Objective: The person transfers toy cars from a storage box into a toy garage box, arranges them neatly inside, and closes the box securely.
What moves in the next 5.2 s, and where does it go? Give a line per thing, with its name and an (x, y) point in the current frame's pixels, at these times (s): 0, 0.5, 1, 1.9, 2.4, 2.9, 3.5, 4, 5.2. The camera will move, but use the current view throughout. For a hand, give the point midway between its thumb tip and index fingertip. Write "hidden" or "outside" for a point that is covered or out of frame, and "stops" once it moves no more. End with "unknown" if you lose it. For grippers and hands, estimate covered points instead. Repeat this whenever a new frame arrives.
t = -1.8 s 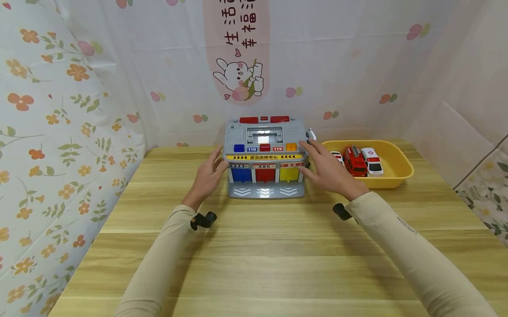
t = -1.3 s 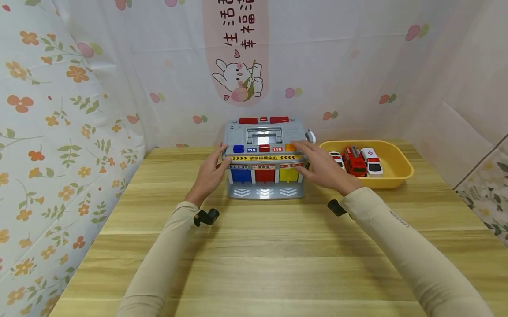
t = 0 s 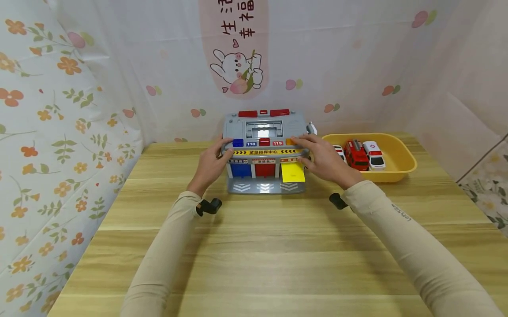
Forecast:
white toy ambulance: (374, 155) (374, 155) (374, 155) (374, 155) (372, 152) (372, 151) (375, 151) (377, 146) (355, 152)
right hand: (298, 150) (297, 149) (304, 146) (365, 135) (374, 148) (374, 155) (375, 155) (375, 149) (353, 155)

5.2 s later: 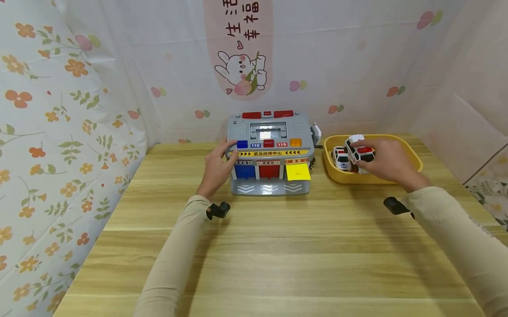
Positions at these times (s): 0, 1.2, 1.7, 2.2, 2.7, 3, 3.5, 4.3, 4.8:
white toy ambulance: (360, 153) (327, 174) (317, 188) (306, 192) (301, 190) (297, 189) (297, 187) (294, 183) hidden
right hand: (358, 156) (327, 178) (317, 189) (309, 191) (302, 191) (297, 193) (294, 197) (299, 197) (308, 190)

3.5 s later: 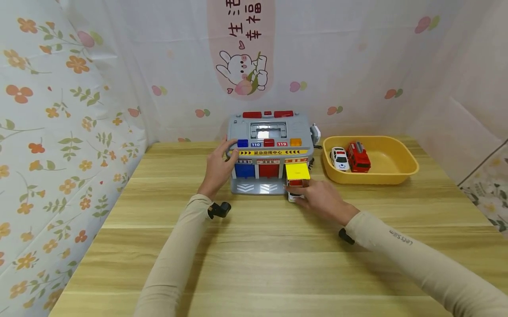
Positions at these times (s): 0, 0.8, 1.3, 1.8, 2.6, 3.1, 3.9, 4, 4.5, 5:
right hand: (293, 197) (298, 197) (307, 190) (311, 181) (306, 155) (299, 158) stops

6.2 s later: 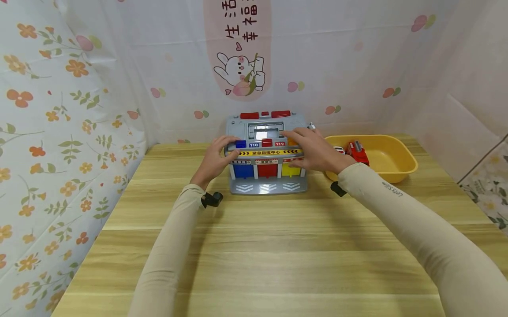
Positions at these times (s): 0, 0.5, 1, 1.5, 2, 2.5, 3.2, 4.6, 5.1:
right hand: (287, 150) (276, 152) (276, 152) (276, 153) (276, 153) (276, 153) (276, 153) (303, 139) (325, 132)

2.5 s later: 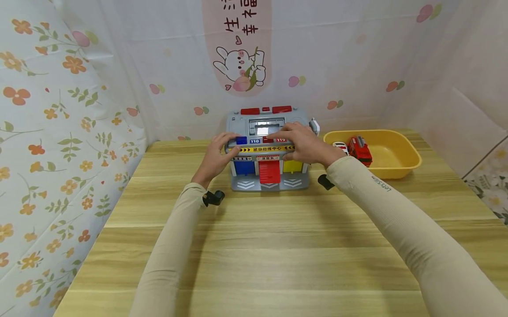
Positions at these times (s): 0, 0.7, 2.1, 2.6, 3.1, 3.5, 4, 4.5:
right hand: (277, 149) (277, 149) (305, 135) (328, 127) (349, 134) (357, 146) (356, 156) (356, 156)

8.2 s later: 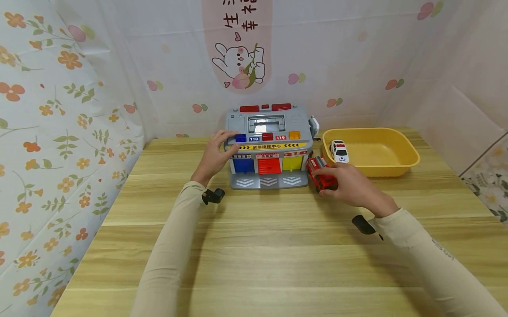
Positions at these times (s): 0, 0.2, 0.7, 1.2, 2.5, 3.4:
red toy fire truck: (321, 174) (320, 175) (315, 178) (310, 179) (288, 185) (276, 188)
right hand: (320, 186) (319, 188) (314, 190) (309, 190) (285, 196) (274, 192)

